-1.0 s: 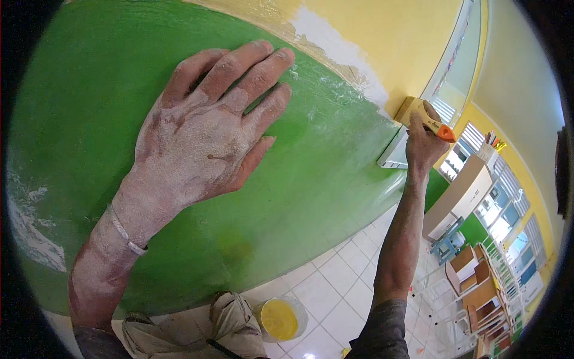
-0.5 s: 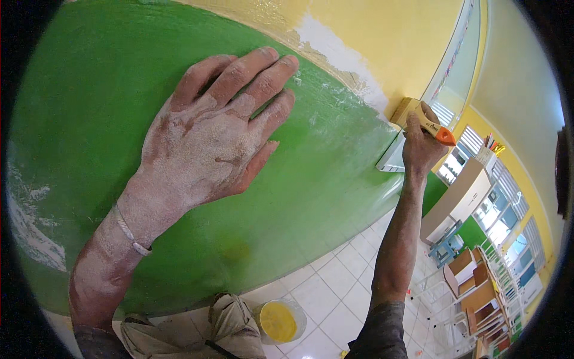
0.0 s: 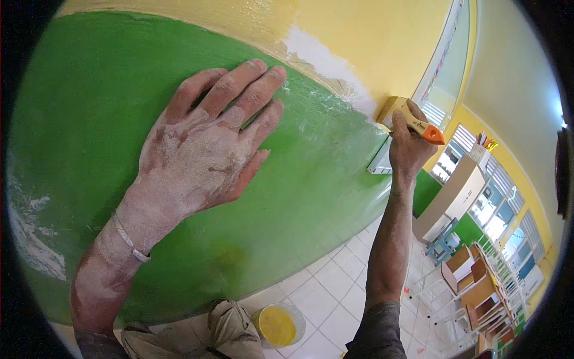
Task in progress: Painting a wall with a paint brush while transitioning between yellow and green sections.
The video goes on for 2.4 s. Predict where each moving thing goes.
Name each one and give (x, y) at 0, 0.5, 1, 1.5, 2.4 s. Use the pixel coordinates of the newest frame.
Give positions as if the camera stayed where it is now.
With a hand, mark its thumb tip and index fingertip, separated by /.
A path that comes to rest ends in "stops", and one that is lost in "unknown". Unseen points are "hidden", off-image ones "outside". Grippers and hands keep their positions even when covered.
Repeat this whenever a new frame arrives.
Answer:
right hand: (402, 113)/(410, 105) (397, 111)/(405, 103) (394, 110)/(403, 101) (391, 108)/(400, 98) (397, 104)/(409, 93)

